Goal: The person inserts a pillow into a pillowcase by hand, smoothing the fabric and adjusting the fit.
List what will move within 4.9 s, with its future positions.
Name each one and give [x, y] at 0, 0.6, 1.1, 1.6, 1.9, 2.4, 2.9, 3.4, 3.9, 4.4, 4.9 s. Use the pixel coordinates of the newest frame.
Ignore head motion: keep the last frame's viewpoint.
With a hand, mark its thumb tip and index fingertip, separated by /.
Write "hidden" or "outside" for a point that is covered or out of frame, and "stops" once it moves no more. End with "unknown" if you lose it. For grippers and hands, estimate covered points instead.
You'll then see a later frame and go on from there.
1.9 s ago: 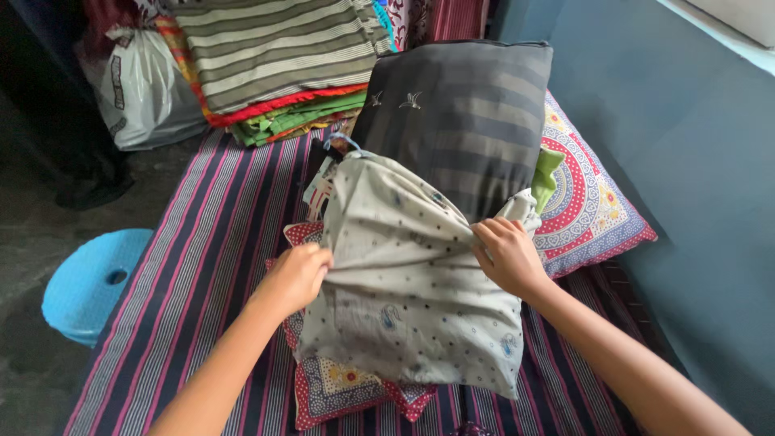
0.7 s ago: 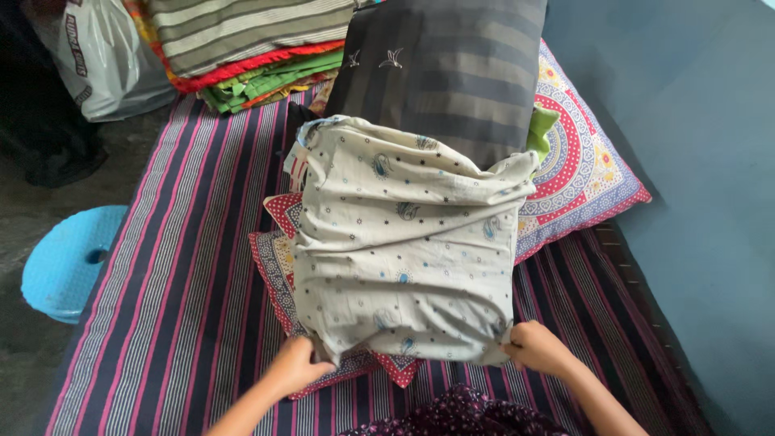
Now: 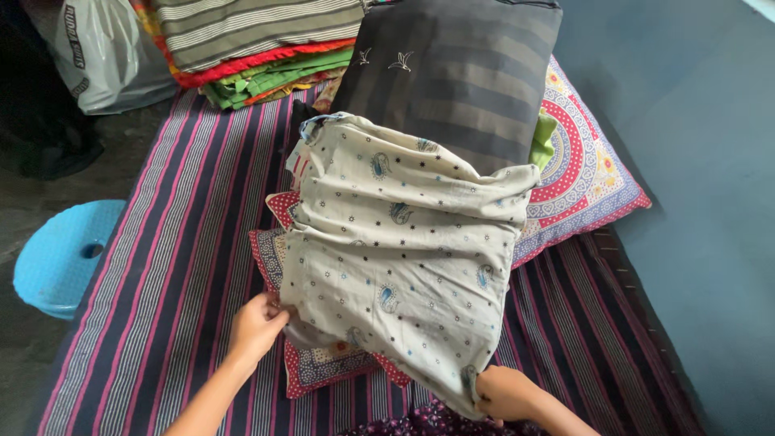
white patterned pillowcase: [406, 257] [412, 262] [413, 265] [416, 269] [417, 272] [412, 303] [410, 291] [409, 296] [410, 308] [409, 317] [410, 321]
dark striped pillow: [430, 139] [429, 147] [433, 149] [430, 149] [434, 146] [432, 147] [428, 152] [427, 156] [431, 166] stops
left hand: [286, 312]/[279, 297] [327, 378]/[320, 375] [308, 338]/[293, 338] [307, 347]/[301, 352] [326, 234]/[317, 230] [396, 255]/[386, 232] [286, 213]/[308, 188] [294, 245]/[305, 211] [297, 262]/[306, 231] [316, 344]/[322, 256] [310, 326]/[323, 284]
right hand: [481, 404]/[497, 410] [509, 332]/[521, 332] [511, 340]/[517, 343] [512, 328]/[521, 327] [517, 225]/[531, 176] [460, 266]/[458, 241] [529, 230]/[513, 203] [509, 260]/[514, 216] [506, 274]/[507, 249] [456, 350]/[433, 271] [448, 353]/[421, 299]

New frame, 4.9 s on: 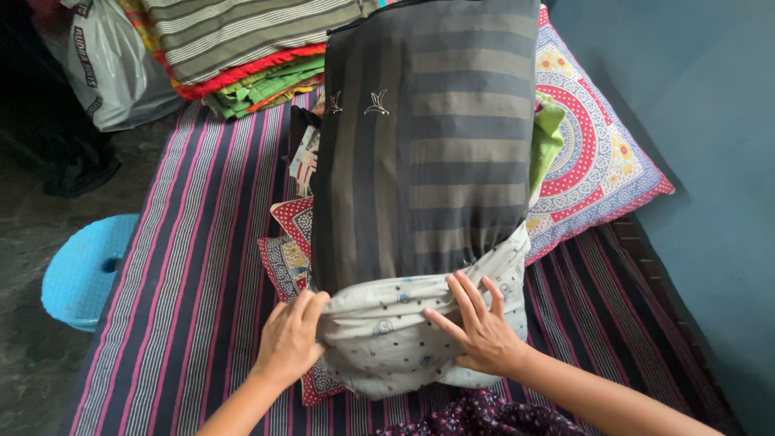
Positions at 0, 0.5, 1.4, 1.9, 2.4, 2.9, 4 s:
white patterned pillowcase: [414, 329] [409, 295] [404, 317] [407, 315] [415, 300] [407, 313] [407, 325]
dark striped pillow: [426, 167] [429, 136] [422, 149] [420, 145] [420, 145] [422, 154] [415, 159]
left hand: [314, 339]/[324, 297] [303, 250]/[316, 241] [322, 275]/[330, 258] [329, 272]/[327, 276] [338, 307]/[323, 249] [317, 324]/[307, 288] [347, 400]/[350, 394]
right hand: [456, 360]/[424, 307] [458, 283]/[450, 229] [451, 290]/[450, 285] [472, 296]/[464, 244] [513, 199]/[522, 202] [515, 291]/[506, 271] [481, 381]/[485, 377]

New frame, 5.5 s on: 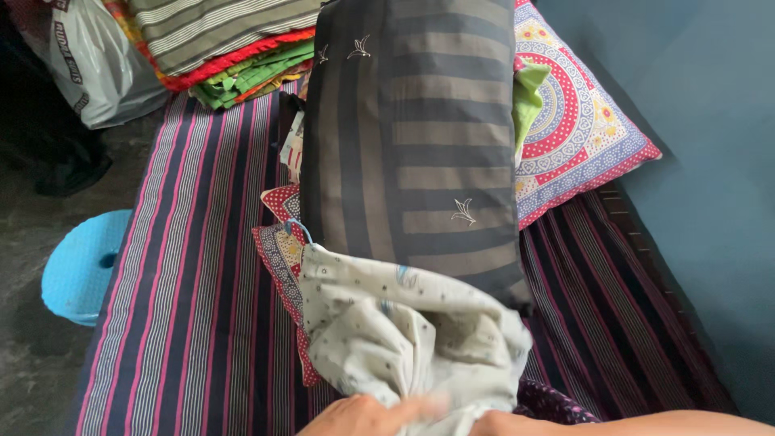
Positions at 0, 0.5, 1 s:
white patterned pillowcase: [414, 342] [162, 328] [171, 321]
left hand: [396, 430]/[411, 408] [131, 344]/[115, 299] [102, 304]/[24, 253]
right hand: outside outside [462, 413]/[435, 387]

